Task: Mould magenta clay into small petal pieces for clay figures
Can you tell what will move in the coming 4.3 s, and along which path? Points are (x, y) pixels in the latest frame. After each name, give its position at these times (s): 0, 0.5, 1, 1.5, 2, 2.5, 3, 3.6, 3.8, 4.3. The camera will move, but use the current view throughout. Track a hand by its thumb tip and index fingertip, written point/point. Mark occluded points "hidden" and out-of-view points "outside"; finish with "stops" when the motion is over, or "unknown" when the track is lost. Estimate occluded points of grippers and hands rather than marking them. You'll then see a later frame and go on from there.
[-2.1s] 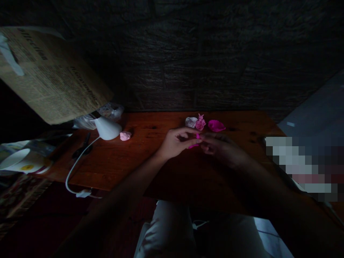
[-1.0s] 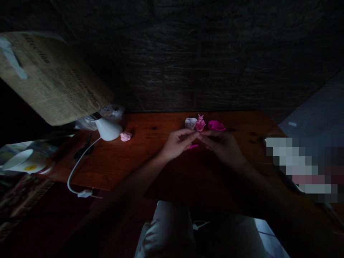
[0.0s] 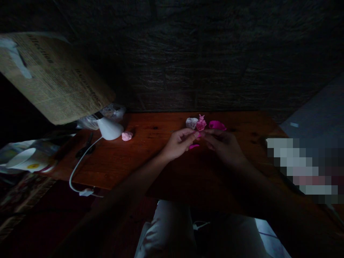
small magenta clay petal: (200, 135) (197, 134) (199, 133) (199, 134) (199, 136) (202, 136) (208, 128) (206, 133) (205, 129) (207, 129)
thin magenta clay roll: (193, 146) (193, 146) (193, 146) (193, 146) (193, 146) (193, 146) (193, 146) (193, 146) (194, 138) (193, 132)
left hand: (200, 133)/(199, 139) (200, 136)/(198, 143) (195, 131)/(196, 141) (198, 134)/(196, 142) (198, 134)/(196, 144) (193, 131)/(190, 140) (201, 153)/(196, 141) (193, 149)/(195, 147) (196, 142)/(198, 141) (196, 137)/(197, 131)
right hand: (200, 133)/(198, 135) (199, 135)/(196, 135) (201, 132)/(198, 135) (200, 132)/(196, 135) (199, 136)/(194, 135) (201, 135)/(199, 136) (206, 130)/(206, 124) (205, 132)/(204, 130) (205, 131)/(205, 129) (205, 131)/(205, 127)

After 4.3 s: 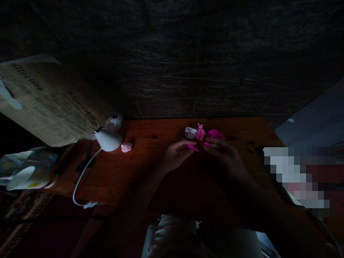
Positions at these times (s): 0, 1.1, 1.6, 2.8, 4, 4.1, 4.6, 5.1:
small magenta clay petal: (206, 145) (205, 145) (206, 144) (202, 150) stops
thin magenta clay roll: (193, 148) (194, 145) (196, 147) (197, 154) hidden hidden hidden hidden
right hand: (204, 148)/(205, 140) (206, 148)/(206, 144) (205, 147)/(205, 145) (204, 150)/(201, 145) (201, 156)/(198, 152) stops

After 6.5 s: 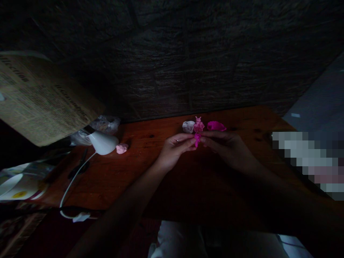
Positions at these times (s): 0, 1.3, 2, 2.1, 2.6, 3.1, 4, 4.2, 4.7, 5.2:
left hand: (197, 141)/(195, 137) (198, 140)/(198, 138) (198, 142)/(197, 137) (198, 142)/(196, 137) (199, 141)/(197, 136) (197, 139)/(195, 136) (193, 138)/(192, 135) (194, 139)/(192, 133) (194, 140)/(193, 135) (194, 141)/(191, 127)

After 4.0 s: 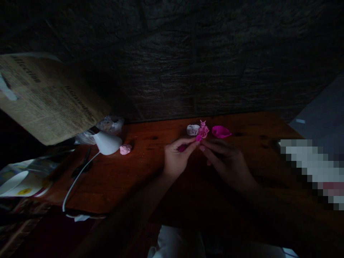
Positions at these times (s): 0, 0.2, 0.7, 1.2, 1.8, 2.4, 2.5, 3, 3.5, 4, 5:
left hand: (199, 143)/(198, 139) (200, 144)/(197, 138) (200, 145)/(199, 139) (199, 145)/(196, 132) (203, 144)/(204, 138) (203, 144)/(202, 139) (203, 144)/(201, 140) (203, 142)/(207, 148) (203, 143)/(205, 146) (200, 139)/(205, 145) (203, 146)/(203, 142)
right hand: (203, 149)/(196, 143) (204, 146)/(199, 141) (204, 149)/(197, 143) (202, 148)/(197, 143) (206, 141)/(202, 137) (204, 142)/(201, 142) (204, 143)/(200, 143) (206, 142)/(202, 141) (204, 144)/(201, 143) (205, 143)/(201, 143) (205, 145)/(201, 139)

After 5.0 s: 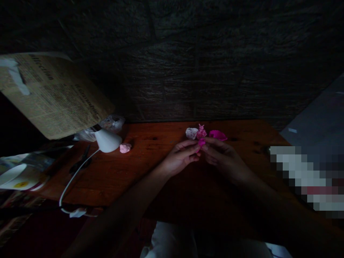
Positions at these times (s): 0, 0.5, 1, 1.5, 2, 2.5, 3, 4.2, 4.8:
small magenta clay petal: (202, 143) (201, 143) (200, 143) (198, 145) (215, 134) (223, 127) hidden hidden hidden
magenta clay lump: hidden hidden hidden hidden hidden hidden hidden (177, 148) (186, 149)
left hand: (201, 148)/(201, 144) (199, 145)/(200, 145) (200, 146)/(199, 144) (200, 152)/(197, 143) (200, 149)/(196, 139) (198, 146)/(193, 140) (197, 147)/(193, 139) (190, 148)/(188, 142) (190, 153)/(191, 148)
right hand: (203, 147)/(199, 141) (202, 147)/(197, 141) (201, 149)/(198, 141) (202, 151)/(199, 145) (213, 138)/(213, 134) (222, 130)/(221, 129) (222, 137)/(216, 133) (219, 140)/(215, 135) (199, 149)/(197, 150)

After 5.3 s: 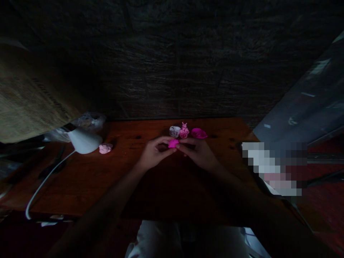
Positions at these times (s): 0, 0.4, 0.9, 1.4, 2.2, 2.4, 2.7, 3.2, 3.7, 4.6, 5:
magenta clay lump: (173, 144) (175, 145) (175, 149) (174, 149) (172, 148) (170, 153) (171, 153) (168, 151) (168, 154) (170, 157) (170, 157)
left hand: (176, 151)/(175, 140) (178, 151)/(178, 141) (176, 154)/(179, 148) (174, 153)/(178, 147) (173, 152)/(176, 148) (171, 157)/(175, 154) (169, 155)/(173, 153) (168, 152)/(173, 150) (170, 157)/(176, 151) (178, 150)/(178, 145) (178, 151)/(179, 144)
right hand: (177, 146)/(174, 145) (178, 147)/(175, 146) (179, 152)/(176, 153) (181, 152)/(176, 152) (179, 150)/(172, 150) (179, 153)/(173, 155) (178, 154)/(173, 155) (178, 151)/(175, 145) (177, 155)/(176, 155) (176, 146)/(172, 150) (175, 146)/(174, 150)

